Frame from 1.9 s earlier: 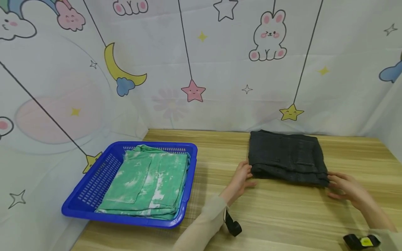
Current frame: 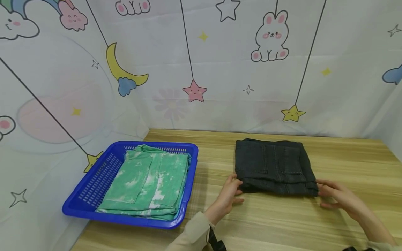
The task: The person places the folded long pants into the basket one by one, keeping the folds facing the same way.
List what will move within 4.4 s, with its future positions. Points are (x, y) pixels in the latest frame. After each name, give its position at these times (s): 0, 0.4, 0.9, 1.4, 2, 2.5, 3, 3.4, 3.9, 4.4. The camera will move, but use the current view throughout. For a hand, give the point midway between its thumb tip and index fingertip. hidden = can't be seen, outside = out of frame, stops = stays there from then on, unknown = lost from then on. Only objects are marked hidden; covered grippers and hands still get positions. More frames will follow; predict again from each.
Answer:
folded dark gray jeans: (274, 166) (274, 166) (274, 166) (274, 166) (274, 166) (275, 167) (275, 170) (273, 173) stops
left hand: (234, 176) (234, 175) (235, 173) (233, 165) (232, 159) (232, 160) (231, 163) (232, 169) stops
right hand: (312, 182) (312, 182) (314, 179) (312, 170) (309, 164) (310, 165) (309, 170) (308, 174) (303, 176) (302, 178)

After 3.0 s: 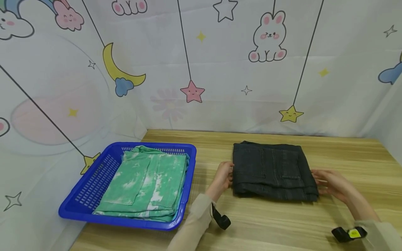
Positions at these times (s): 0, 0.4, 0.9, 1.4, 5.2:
left hand: (230, 164) (230, 169) (230, 171) (230, 171) (234, 155)
right hand: (307, 170) (306, 174) (301, 176) (300, 178) (316, 165)

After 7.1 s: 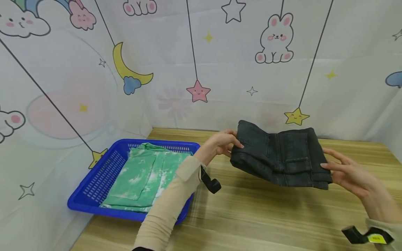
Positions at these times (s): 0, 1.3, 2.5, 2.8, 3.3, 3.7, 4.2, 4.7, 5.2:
folded dark gray jeans: (279, 156) (257, 163) (237, 164) (231, 162) (222, 160) (217, 160) (210, 160) (204, 160) (197, 159)
left hand: (237, 140) (216, 151) (195, 152) (190, 152) (182, 150) (173, 151) (168, 154) (163, 157) (155, 156)
right hand: (318, 154) (290, 161) (272, 159) (266, 158) (257, 157) (252, 156) (244, 157) (237, 158) (231, 158)

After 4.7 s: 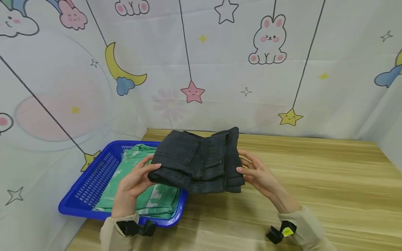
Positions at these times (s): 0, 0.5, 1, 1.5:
folded dark gray jeans: (198, 161) (191, 161) (183, 161) (175, 162)
left hand: (157, 158) (149, 157) (142, 158) (132, 159)
right hand: (231, 159) (225, 158) (217, 160) (209, 161)

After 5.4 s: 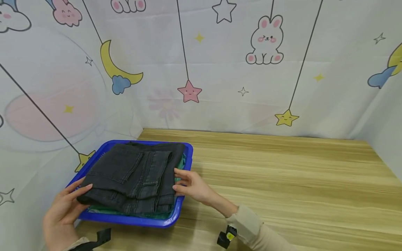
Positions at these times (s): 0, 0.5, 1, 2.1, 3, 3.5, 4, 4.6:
right hand: (171, 176) (173, 176) (175, 175) (165, 173) (159, 178) (159, 183) (159, 184) (160, 171)

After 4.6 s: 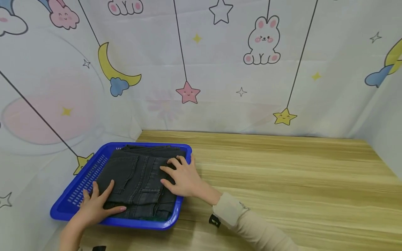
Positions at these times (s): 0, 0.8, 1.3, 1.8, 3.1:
left hand: (118, 190) (115, 191) (115, 191) (115, 191) (128, 193)
right hand: (158, 173) (160, 166) (160, 168) (162, 168) (176, 172)

